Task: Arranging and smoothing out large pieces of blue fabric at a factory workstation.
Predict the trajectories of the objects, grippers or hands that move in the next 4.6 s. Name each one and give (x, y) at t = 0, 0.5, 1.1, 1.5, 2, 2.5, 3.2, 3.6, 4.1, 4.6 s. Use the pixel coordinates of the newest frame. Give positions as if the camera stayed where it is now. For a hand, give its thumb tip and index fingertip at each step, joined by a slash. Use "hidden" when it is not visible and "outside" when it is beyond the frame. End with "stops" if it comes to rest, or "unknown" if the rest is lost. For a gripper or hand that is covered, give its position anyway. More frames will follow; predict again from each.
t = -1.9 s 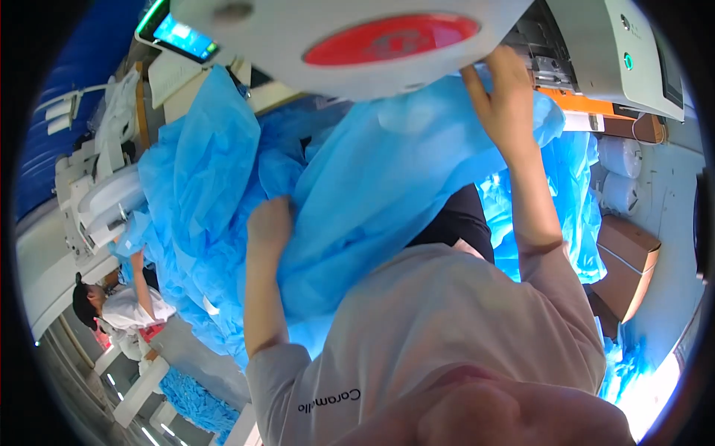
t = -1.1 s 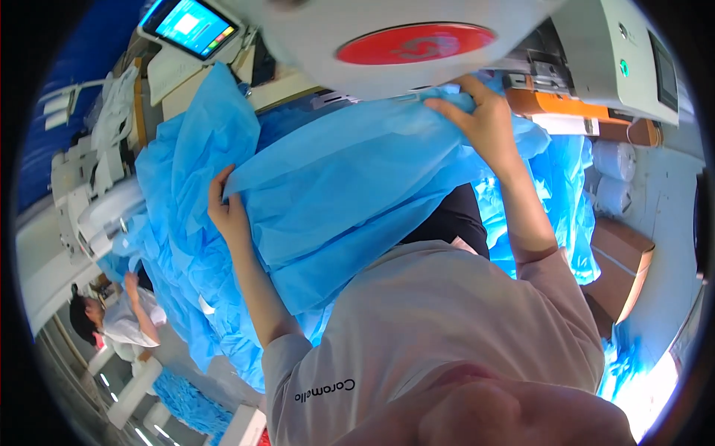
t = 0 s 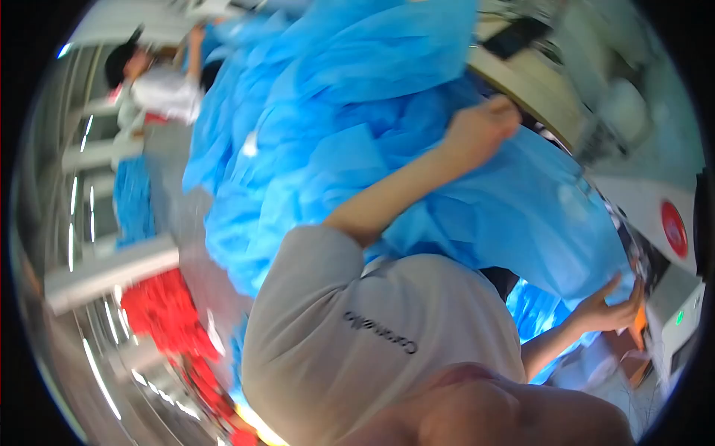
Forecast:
blue non-woven gown: (520, 212) (481, 212) (488, 221) (481, 262) (477, 254) (581, 334) stops
blue non-woven gown: hidden hidden (298, 174) (322, 153) (330, 187) (336, 202) (389, 237) (459, 243) (496, 201) (489, 216)
left hand: (502, 130)/(504, 131) (314, 199)/(313, 192) (215, 163)/(214, 147) (217, 20)/outside (280, 151)/(260, 122) (310, 236)/(307, 217) (388, 237)/(406, 214) (455, 223)/(455, 204) (466, 117)/(476, 114) (404, 211)/(402, 197)
right hand: (620, 266)/(638, 270) (622, 240)/(623, 242) (557, 270)/(571, 262) (501, 371)/(510, 375) (515, 330)/(527, 317) (407, 213)/(410, 176) (460, 230)/(436, 216) (559, 259)/(562, 242) (592, 207)/(599, 194) (601, 199)/(604, 201)

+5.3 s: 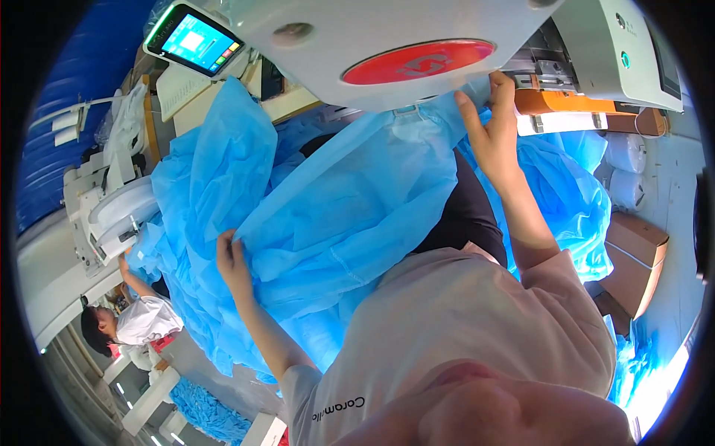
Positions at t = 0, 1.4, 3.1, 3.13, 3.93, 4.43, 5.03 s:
blue non-woven gown: (346, 217) (352, 243) (427, 169) (419, 172) (371, 207) (380, 211) (454, 186)
left hand: (238, 237)/(238, 233) (315, 238)/(310, 245) (294, 143)/(299, 136) (291, 143)/(295, 138) (255, 169)/(248, 162) (246, 199)/(245, 195) (345, 136)/(351, 123)
right hand: (460, 94)/(475, 75) (481, 80)/(489, 67) (550, 88)/(561, 85) (549, 83)/(561, 81) (463, 97)/(465, 84) (462, 102)/(465, 89) (552, 108)/(560, 104)

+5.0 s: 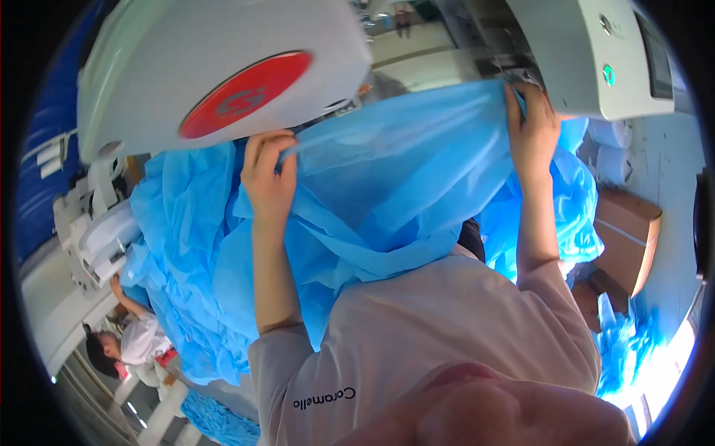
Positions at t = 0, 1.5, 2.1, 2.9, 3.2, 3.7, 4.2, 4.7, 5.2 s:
blue non-woven gown: (385, 190) (363, 199) (419, 197) (521, 160) (527, 176) stops
blue non-woven gown: (195, 195) (195, 222) (218, 286) (234, 283) (230, 292) (252, 282) (261, 247) (306, 211) (297, 212)
left hand: (291, 146)/(294, 134) (167, 230)/(157, 214) (317, 297)/(309, 294) (241, 251)/(245, 238) (266, 286)/(274, 268) (242, 274)/(231, 269) (308, 196)/(302, 191) (267, 161)/(270, 160) (299, 218)/(294, 220)
right hand: (511, 89)/(519, 84) (479, 69)/(499, 52) (509, 131)/(510, 124) (544, 217)/(543, 207) (328, 245)/(293, 244) (329, 247)/(310, 242) (356, 187)/(353, 169) (426, 96)/(420, 93) (389, 89)/(395, 80)

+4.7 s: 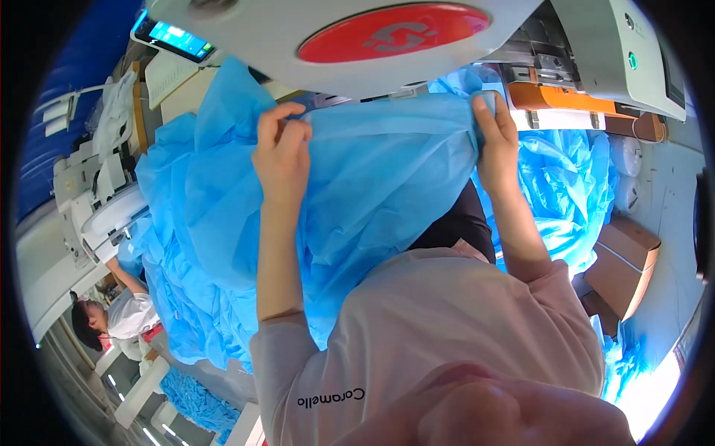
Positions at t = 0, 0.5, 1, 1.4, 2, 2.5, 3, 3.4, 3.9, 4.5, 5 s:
blue non-woven gown: (341, 195) (325, 200) (325, 202) (322, 207) (571, 176) (372, 151) (233, 276) (298, 218) (377, 193) (436, 174) (280, 256)
left hand: (297, 138)/(302, 137) (321, 203)/(316, 205) (204, 219)/(201, 207) (200, 246)/(202, 240) (307, 157)/(311, 148) (298, 133)/(305, 127) (269, 218)/(258, 216) (292, 161)/(290, 155) (310, 148)/(304, 131) (296, 140)/(301, 136) (279, 179)/(277, 168)
right hand: (473, 97)/(466, 94) (437, 84)/(443, 77) (437, 80)/(448, 64) (430, 84)/(438, 58) (552, 100)/(566, 97) (540, 72)/(550, 71) (549, 87)/(556, 84) (477, 70)/(483, 45) (484, 101)/(498, 81) (546, 96)/(553, 94) (503, 70)/(511, 56)

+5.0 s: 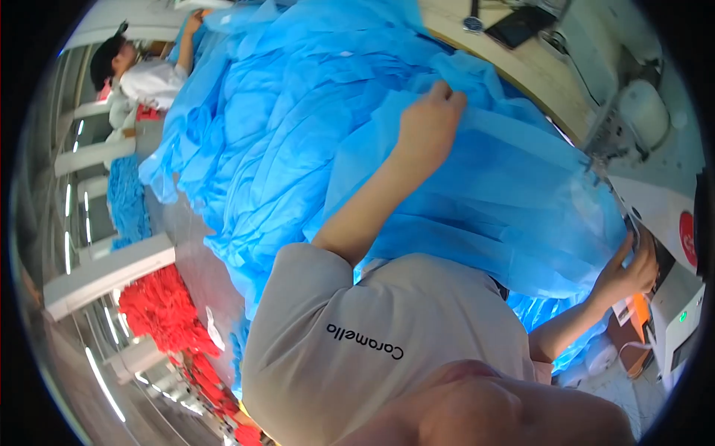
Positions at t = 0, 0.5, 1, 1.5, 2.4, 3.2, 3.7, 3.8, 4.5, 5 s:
blue non-woven gown: (497, 201) (443, 198) (620, 245) (648, 289) (478, 186) (528, 205) (491, 261) stops
blue non-woven gown: hidden hidden hidden hidden (301, 103) (338, 151) (340, 164) (327, 160) (423, 165) (501, 188)
left hand: (450, 116)/(458, 108) (397, 106)/(410, 95) (430, 77)/(447, 60) (507, 125)/(515, 129) (240, 29)/(228, 21) (354, 207)/(353, 206) (356, 217)/(347, 208) (350, 232)/(339, 223) (475, 244)/(473, 228) (537, 138)/(549, 140)
right hand: (632, 236)/(642, 235) (630, 222)/(638, 217) (607, 228)/(620, 228) (627, 279)/(630, 281) (622, 245)/(623, 251) (540, 304)/(553, 298) (499, 220)/(500, 205) (362, 227)/(348, 188) (557, 277)/(527, 247) (590, 199)/(607, 186)

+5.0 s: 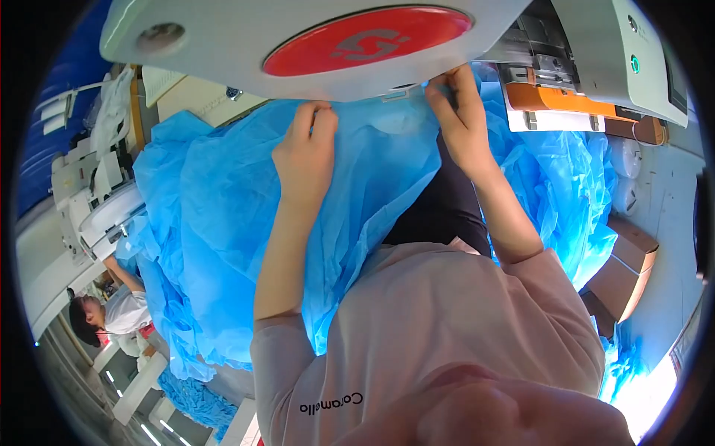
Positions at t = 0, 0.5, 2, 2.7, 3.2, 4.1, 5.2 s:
blue non-woven gown: (335, 195) (321, 195) (366, 164) (312, 196) (306, 185) (379, 160) (349, 173)
left hand: (324, 124)/(328, 116) (299, 171)/(297, 165) (317, 127)/(323, 119) (280, 175)/(275, 173) (249, 198)/(244, 182) (314, 129)/(315, 128) (248, 201)/(242, 192)
right hand: (423, 101)/(423, 70) (434, 70)/(446, 61) (556, 91)/(569, 91) (499, 54)/(515, 48) (448, 87)/(459, 72) (552, 96)/(570, 92) (442, 89)/(454, 85)

